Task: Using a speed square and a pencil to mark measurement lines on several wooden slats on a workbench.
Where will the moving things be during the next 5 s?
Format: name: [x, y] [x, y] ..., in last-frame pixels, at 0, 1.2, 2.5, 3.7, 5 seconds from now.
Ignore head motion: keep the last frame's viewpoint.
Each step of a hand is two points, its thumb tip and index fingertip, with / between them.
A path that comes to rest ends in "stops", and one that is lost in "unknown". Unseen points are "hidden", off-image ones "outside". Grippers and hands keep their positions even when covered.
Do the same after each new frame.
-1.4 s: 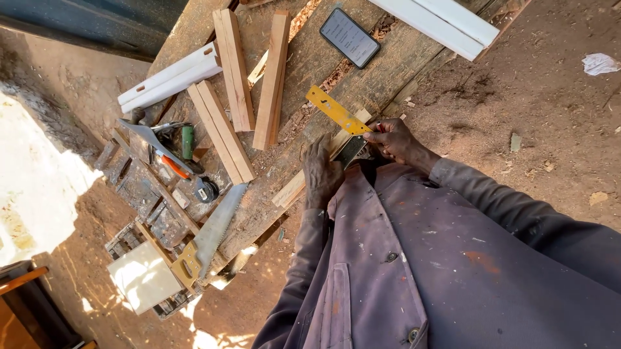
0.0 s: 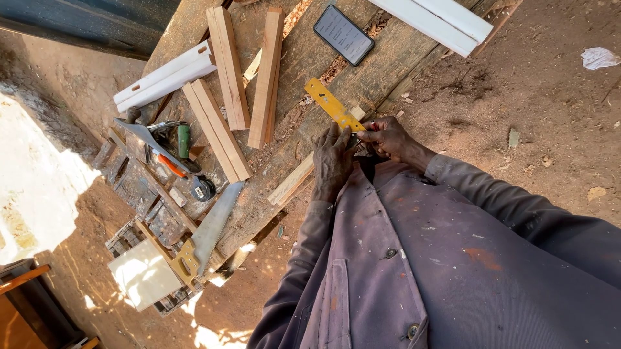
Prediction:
yellow try square with black handle: [339, 111] [337, 113] [339, 114] [390, 95] [338, 111]
red pencil: [375, 126] [380, 123] [364, 107] [426, 116] [373, 125]
left hand: [357, 148]/[348, 126] [358, 147]/[348, 127] [359, 149]/[351, 126] [324, 154]/[308, 142] [360, 148]/[344, 123]
right hand: [358, 134]/[358, 133] [368, 121]/[369, 127] [348, 108]/[352, 114] [406, 119]/[407, 121] [357, 132]/[359, 134]

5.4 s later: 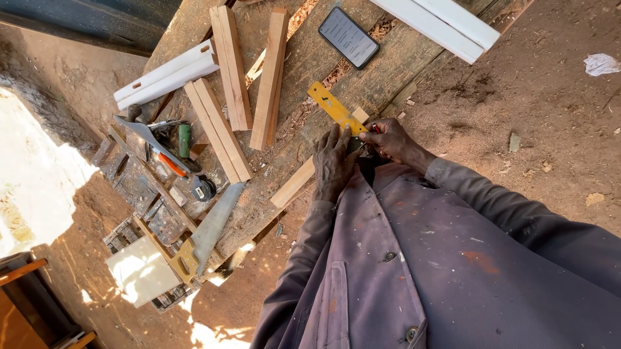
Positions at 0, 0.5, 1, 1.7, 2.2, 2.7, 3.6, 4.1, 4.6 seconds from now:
yellow try square with black handle: [341, 114] [342, 116] [343, 115] [341, 115] [349, 110] [435, 94] [368, 121] [342, 124] [345, 122]
red pencil: [376, 129] [379, 126] [366, 109] [392, 136] [381, 124] [463, 123] [403, 138] [375, 140] [377, 138]
light brown wooden slat: [317, 160] [317, 160] [317, 162] [317, 160] [314, 165] [291, 140] [287, 122] stops
pale wooden slat: hidden hidden hidden hidden hidden [326, 153] [320, 168] stops
left hand: [361, 151]/[348, 126] [363, 152]/[348, 126] [363, 150]/[348, 126] [362, 152]/[348, 126] [365, 157]/[337, 127] [296, 139]/[287, 137] [340, 160]/[327, 147] [347, 158]/[333, 142] [361, 160]/[350, 134]
right hand: [360, 133]/[363, 136] [387, 110]/[378, 122] [357, 101]/[367, 112] [379, 136]/[380, 141] [372, 135]/[373, 135] [444, 126]/[443, 130] [389, 143]/[389, 143] [362, 141]/[361, 143] [366, 138]/[366, 138]

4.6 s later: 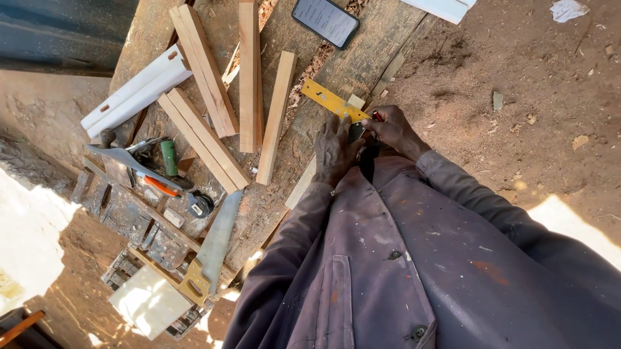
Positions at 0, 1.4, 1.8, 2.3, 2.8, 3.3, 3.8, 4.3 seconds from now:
red pencil: [376, 116] [378, 117] [378, 116] [379, 117] [389, 114] [364, 105] [390, 98] [373, 109]
right hand: [364, 118]/[364, 118] [366, 121]/[365, 122] [365, 120]/[364, 119] [365, 119]/[364, 119] [389, 86]/[383, 104] [359, 105]/[350, 99] [384, 103]/[382, 104] [365, 121]/[373, 121]

